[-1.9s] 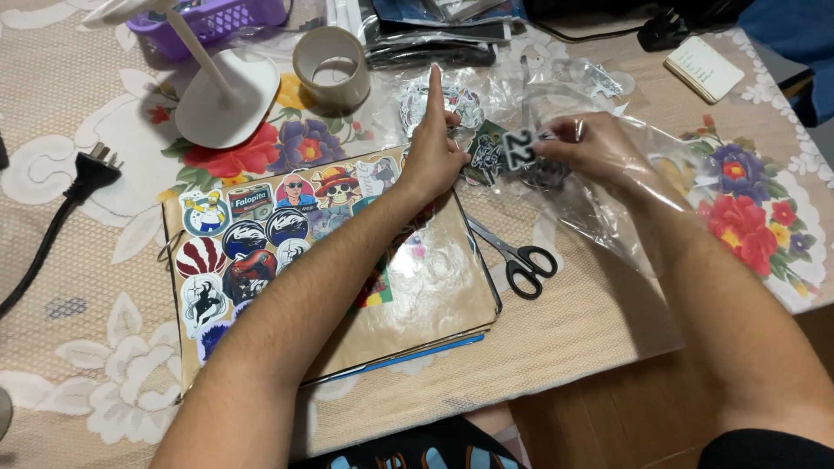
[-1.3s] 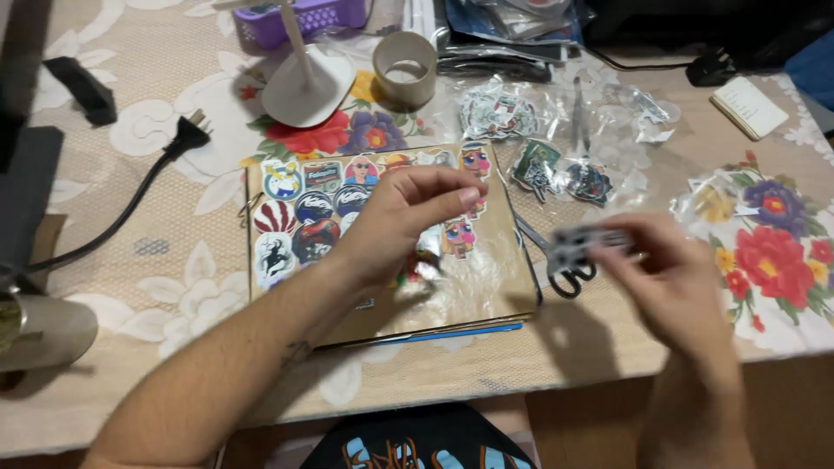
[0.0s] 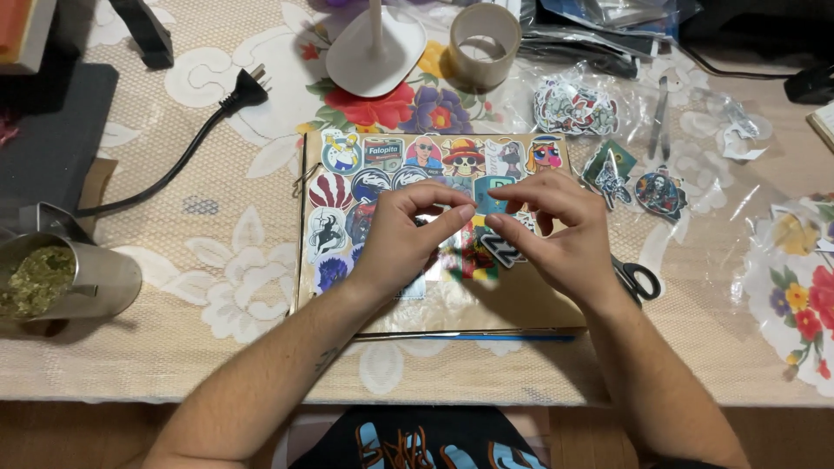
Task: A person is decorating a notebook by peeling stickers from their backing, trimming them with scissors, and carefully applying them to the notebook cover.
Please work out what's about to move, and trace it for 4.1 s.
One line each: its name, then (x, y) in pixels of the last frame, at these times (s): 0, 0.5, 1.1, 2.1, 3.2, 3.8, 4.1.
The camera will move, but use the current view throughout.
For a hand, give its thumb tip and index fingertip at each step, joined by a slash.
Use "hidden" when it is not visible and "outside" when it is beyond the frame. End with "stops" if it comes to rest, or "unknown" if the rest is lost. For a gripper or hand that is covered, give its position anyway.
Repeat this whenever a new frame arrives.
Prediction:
small piece of clear tape: (480, 210) (479, 213) (478, 214) (473, 251) (469, 248) (463, 260) (463, 251)
left hand: (475, 209)/(475, 199) (475, 216)/(476, 207) (476, 216)/(475, 208) (462, 248)/(464, 261) (456, 258)/(458, 256) (455, 268)/(452, 270) (450, 259)/(453, 257)
right hand: (489, 214)/(490, 193) (481, 217)/(484, 200) (479, 213)/(484, 197) (475, 245)/(467, 251) (475, 250)/(471, 249) (468, 262)/(465, 265) (468, 267)/(466, 259)

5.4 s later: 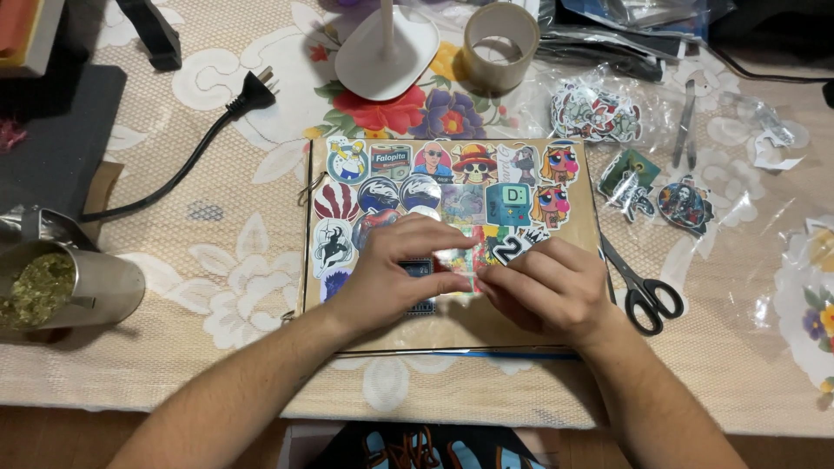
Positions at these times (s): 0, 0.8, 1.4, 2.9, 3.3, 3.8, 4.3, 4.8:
black-handled scissors: (636, 287) (636, 287) (636, 292) (538, 353) (536, 350) (539, 367) (604, 337) (646, 286)
small piece of clear tape: (476, 262) (475, 263) (470, 247) (500, 257) (500, 257) (493, 245) (493, 255) (496, 240)
left hand: (473, 288)/(475, 243) (473, 268)/(473, 255) (465, 254)/(469, 242) (491, 248)/(496, 249) (492, 250)/(497, 247) (472, 241)/(487, 202) (473, 248)/(471, 201) (478, 268)/(468, 202)
right hand: (488, 278)/(484, 271) (477, 266)/(479, 259) (648, 324)/(641, 282) (496, 376)/(513, 350) (497, 374)/(521, 355) (528, 416)/(521, 389) (570, 368)/(571, 328) (653, 297)/(643, 285)

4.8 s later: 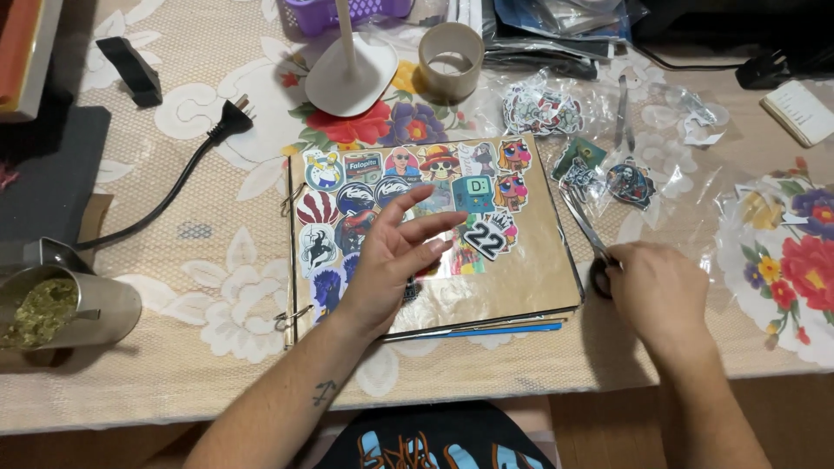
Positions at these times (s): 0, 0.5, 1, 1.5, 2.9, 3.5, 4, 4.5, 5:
number 22 crown sticker: (487, 234) (482, 237) (479, 263) (469, 287) (483, 280) (443, 298) (441, 305) stops
small piece of clear tape: (460, 221) (454, 225) (480, 262) (476, 271) hidden hidden hidden hidden hidden
left hand: (446, 246)/(433, 192) (434, 255)/(420, 188) (457, 276)/(464, 259) (460, 286)/(437, 209) (460, 282)/(397, 181) (381, 341)/(352, 298) (414, 342)/(410, 306) (405, 333)/(420, 298) (406, 331)/(421, 296)
right hand: (608, 262)/(599, 254) (494, 237)/(500, 224) (488, 295)/(486, 299) (497, 300)/(495, 304) (500, 274)/(512, 271) (440, 288)/(432, 266) (442, 291)/(444, 274) (435, 291)/(433, 271) (433, 301)/(437, 266)

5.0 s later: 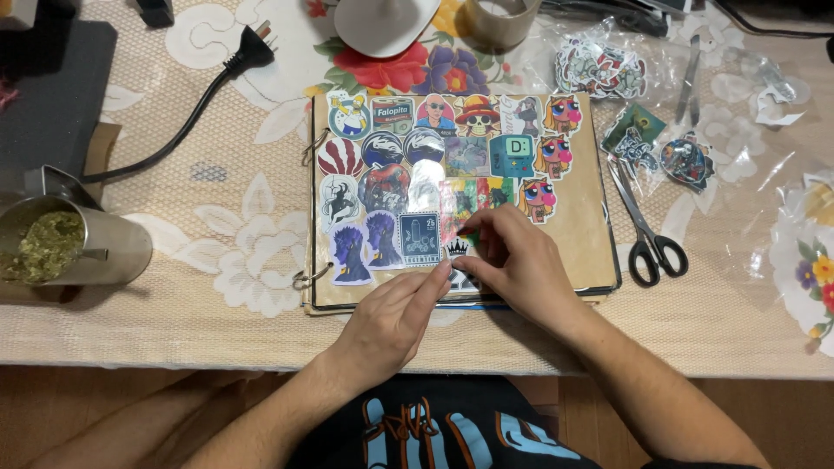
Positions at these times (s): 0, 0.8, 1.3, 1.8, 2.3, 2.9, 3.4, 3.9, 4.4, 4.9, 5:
black-and-white figure sticker: (636, 149) (636, 149) (636, 149) (636, 149) (636, 149) (636, 149) (636, 149) (636, 149) (636, 149) (653, 161) (648, 160)
clear plastic bag: (736, 195) (736, 195) (736, 195) (736, 195) (754, 186) (761, 189) (759, 186) (757, 189) (729, 202) (720, 219) (719, 218)
green rectangular sticker: (633, 130) (633, 130) (633, 130) (633, 130) (633, 130) (633, 130) (633, 130) (633, 130) (656, 133) (659, 132) (665, 129)
left hand: (429, 294)/(452, 258) (431, 352)/(463, 263) (461, 352)/(490, 280) (543, 279)/(560, 222) (759, 288)/(778, 245) (801, 239)/(810, 236) (795, 243)/(797, 224) (803, 256)/(829, 251) (652, 123)/(656, 95) (647, 120)/(652, 116) (654, 116)/(660, 110)
right hand: (458, 265)/(466, 228) (499, 284)/(478, 273) (516, 285)/(504, 280) (766, 266)/outside (789, 248)/outside outside outside (765, 246)/(765, 217) (709, 196)/(750, 186) (679, 174)/(717, 146) (670, 172)/(711, 145)

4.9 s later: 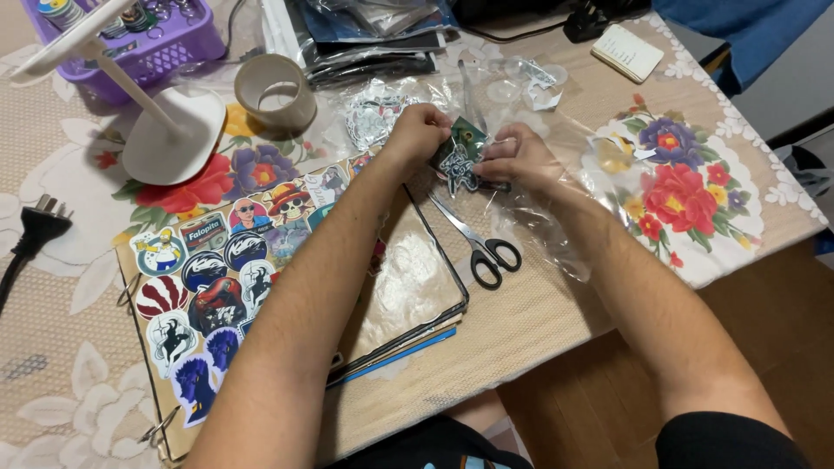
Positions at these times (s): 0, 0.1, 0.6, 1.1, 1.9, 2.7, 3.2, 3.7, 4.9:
black-and-white figure sticker: (457, 169) (456, 169) (500, 175) (496, 239) (289, 431) outside (370, 280) (401, 212) (395, 221)
clear plastic bag: (537, 193) (535, 193) (529, 188) (518, 181) stops
green rectangular sticker: (461, 141) (461, 138) (446, 133) (441, 146) stops
left hand: (448, 135)/(452, 129) (448, 130)/(452, 124) (437, 143)/(423, 114) (349, 248)/(339, 197) outside/(236, 455) outside (291, 345)/(291, 307) (364, 234)/(363, 218) (365, 230)/(371, 214)
right hand: (476, 175)/(498, 139) (471, 175)/(497, 139) (511, 191)/(535, 140) (537, 245)/(567, 230) (304, 413)/(295, 421) (324, 466)/outside (378, 277)/(377, 256) (412, 208)/(414, 189) (408, 229)/(413, 206)

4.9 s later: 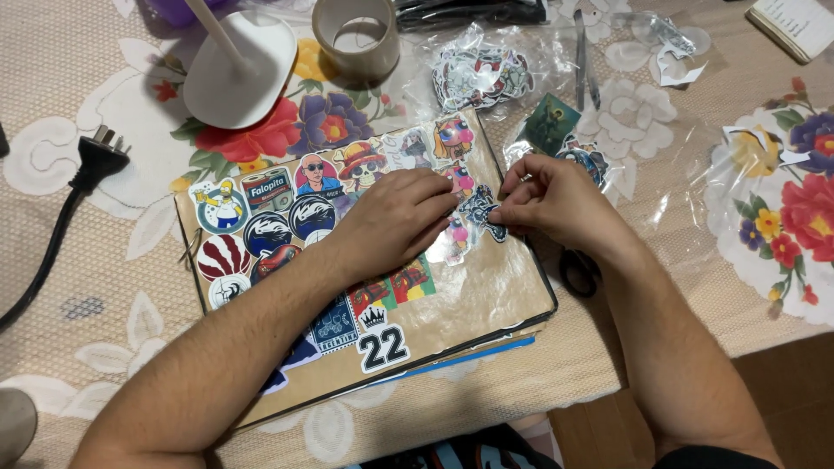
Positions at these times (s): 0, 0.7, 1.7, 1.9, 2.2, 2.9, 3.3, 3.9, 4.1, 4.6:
black-and-white figure sticker: (481, 211) (481, 214) (492, 228) (474, 216) (474, 216) (474, 216) (474, 216) (474, 216) (474, 216) hidden
strip of clear tape: hidden hidden hidden hidden hidden outside outside outside (204, 28) (364, 250)
left hand: (448, 220)/(456, 201) (471, 265)/(485, 227) (490, 285)/(499, 217) (437, 210)/(448, 134) (139, 66)/(122, 33) outside outside outside outside (308, 299)/(362, 219)
right hand: (496, 223)/(504, 197) (487, 223)/(501, 196) (592, 185)/(606, 178) (498, 209)/(503, 195) (285, 85)/(269, 72) outside outside outside (227, 29)/(232, 24) (488, 243)/(396, 235)

